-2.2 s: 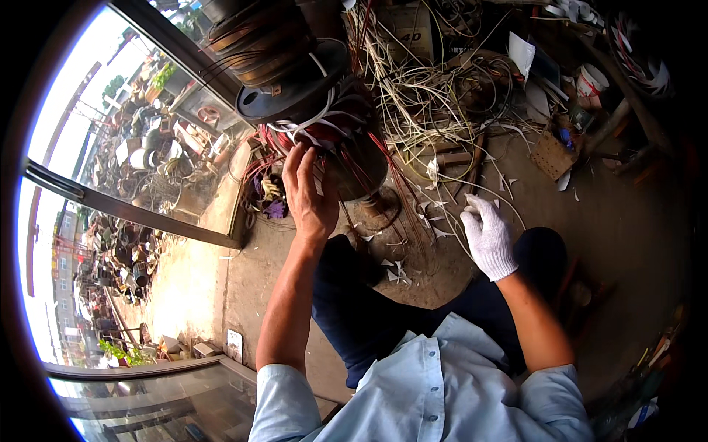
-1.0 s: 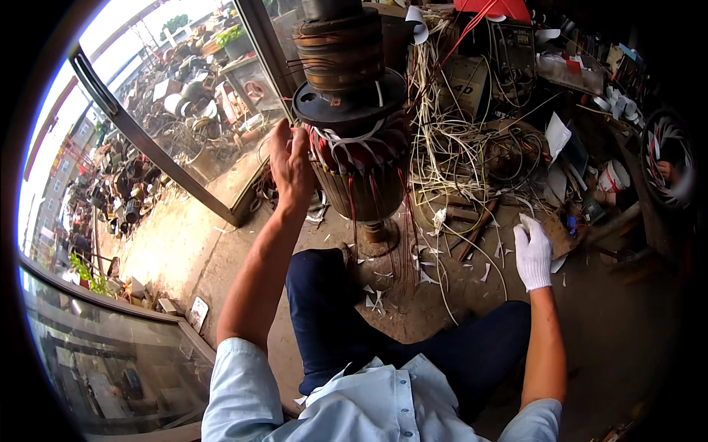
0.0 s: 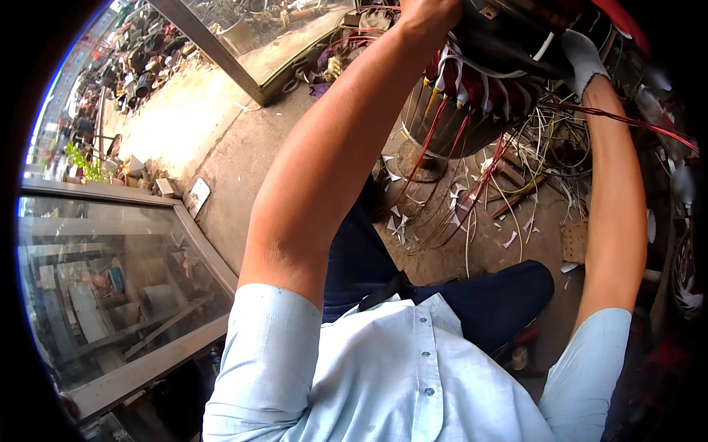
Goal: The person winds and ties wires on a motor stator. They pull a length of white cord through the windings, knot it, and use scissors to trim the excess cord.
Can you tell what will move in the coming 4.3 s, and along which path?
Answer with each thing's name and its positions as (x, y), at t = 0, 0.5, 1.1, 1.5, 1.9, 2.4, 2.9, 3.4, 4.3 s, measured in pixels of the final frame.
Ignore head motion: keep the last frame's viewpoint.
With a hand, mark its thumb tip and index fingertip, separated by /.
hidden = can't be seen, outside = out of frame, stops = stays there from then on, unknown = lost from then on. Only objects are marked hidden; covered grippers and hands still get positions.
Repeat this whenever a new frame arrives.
wound motor rotor on shaft: (476, 88) (498, 89) (487, 90) (478, 68) stops
long white sleeving cord: (518, 232) (518, 232) (518, 232) (518, 232) (518, 232) (518, 232) (518, 232) (524, 268) (539, 239)
left hand: outside outside outside (367, 43)/(373, 38) (425, 167)/(439, 161) (373, 160)/(365, 153) (408, 211)/(402, 205) (453, 268)/(463, 267) (471, 276)/(472, 272)
right hand: (555, 50)/(562, 41) (572, 104)/(584, 88) (559, 89)/(561, 84) (617, 143)/(613, 133) (561, 279)/(569, 273) (556, 291)/(561, 287) (555, 284)/(559, 280) (554, 291)/(560, 287) (538, 272)/(543, 268)

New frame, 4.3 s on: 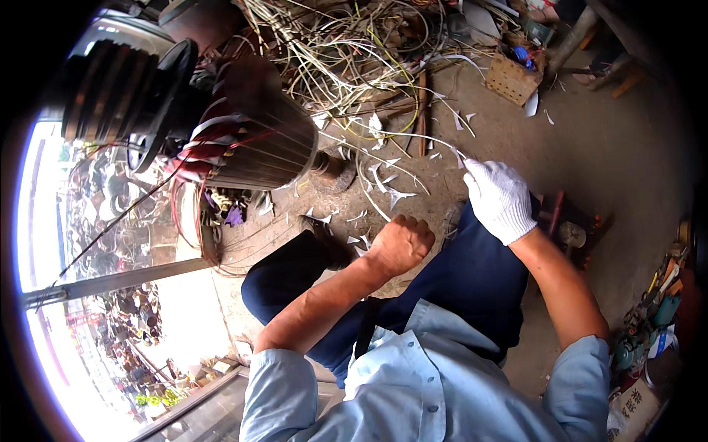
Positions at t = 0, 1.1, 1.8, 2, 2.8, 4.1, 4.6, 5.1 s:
long white sleeving cord: (442, 144) (409, 256) (314, 282) (303, 274) (306, 269) (384, 280) (442, 250) (417, 260)
metal scissors: hidden hidden hidden hidden hidden (556, 273) (548, 254) (537, 256)
left hand: (423, 244)/(422, 240) (270, 236)/(290, 234) (215, 262)/(211, 252) (183, 241)/(180, 232) (161, 218)/(162, 212) (269, 276)/(269, 281) (379, 269)/(378, 268) (350, 245)/(347, 250)
right hand: (465, 179)/(469, 167) (339, 292)/(333, 277) (249, 151)/(247, 156) (230, 138)/(230, 152) (225, 126)/(220, 148) (431, 227)/(423, 222) (545, 267)/(551, 260) (542, 247)/(543, 249)

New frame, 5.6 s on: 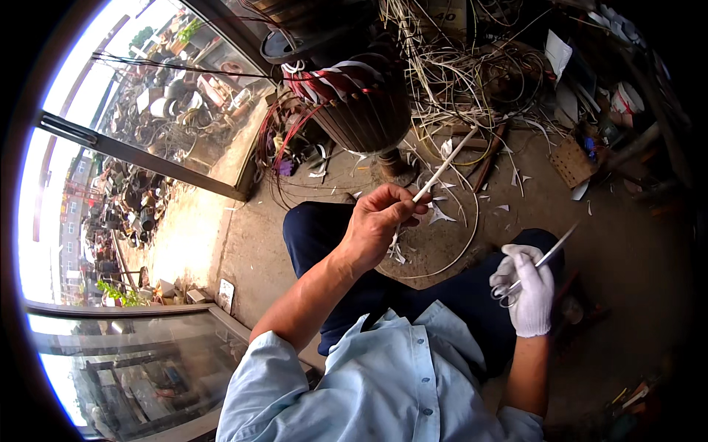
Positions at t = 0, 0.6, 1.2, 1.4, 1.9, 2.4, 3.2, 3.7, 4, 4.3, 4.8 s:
long white sleeving cord: (448, 267) (460, 235) (440, 250) (434, 259) (435, 258) (439, 257) (461, 258) stops
short white sleeving piece: hidden hidden hidden hidden hidden hidden (421, 145) (441, 181) (459, 190) (444, 188) (483, 246)
metal scissors: (537, 265) (401, 255) (367, 259) (392, 266) (394, 254) (401, 264) (474, 258) (556, 313) hidden hidden hidden
left hand: (411, 203)/(412, 202) (399, 235)/(399, 233) (378, 223)/(378, 223) (359, 212)/(359, 215) (375, 228)/(374, 231) (374, 231)/(373, 234) (386, 196)/(389, 194) (394, 201)/(395, 206) (415, 207)/(416, 211) (407, 212)/(410, 215) (434, 260)/(434, 261)
right hand: (525, 255)/(514, 254) (403, 274)/(407, 278) (380, 305)/(367, 291) (398, 315)/(394, 294) (414, 303)/(417, 286) (422, 309)/(423, 291) (479, 288)/(482, 276) (546, 322)/(552, 322) (546, 333)/(549, 330) (564, 302)/(566, 299) (439, 247)/(434, 241)

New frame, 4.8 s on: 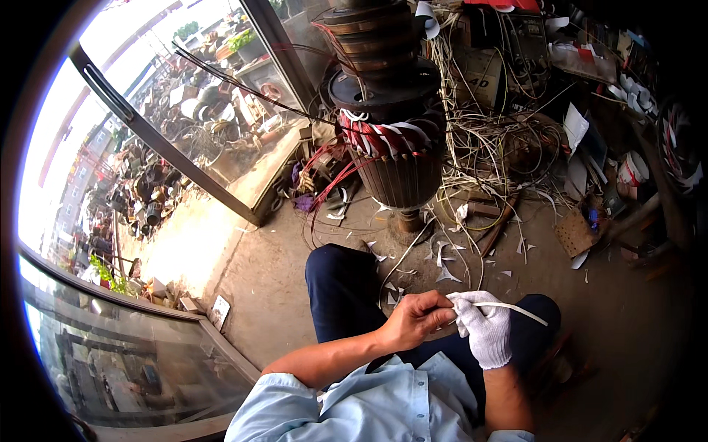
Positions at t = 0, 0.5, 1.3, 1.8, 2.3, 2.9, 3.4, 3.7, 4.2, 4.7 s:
short white sleeving piece: (496, 305) (425, 294) (378, 304) (317, 247) (252, 267) (282, 297) (293, 298) (296, 313) (284, 324) (284, 328)
bundle of red copper lead wires: hidden (328, 190) (328, 190) (328, 190) (285, 248) (312, 254) (331, 267) (340, 262) (330, 269) (322, 264)
left hand: (452, 314)/(451, 315) (395, 316)/(400, 313) (394, 297)/(398, 295) (314, 251)/(320, 249) (252, 271)/(263, 271) (279, 290)/(296, 292) (298, 303)/(304, 302) (303, 317)/(307, 315) (284, 329)/(295, 324) (284, 333)/(287, 322)
right hand: (459, 303)/(454, 298) (463, 267)/(453, 268) (398, 279)/(391, 277) (319, 149)/(325, 100) (276, 223)/(256, 210) (300, 281)/(298, 268) (315, 276)/(314, 253) (302, 296)/(303, 301) (286, 304)/(291, 308) (273, 296)/(280, 296)

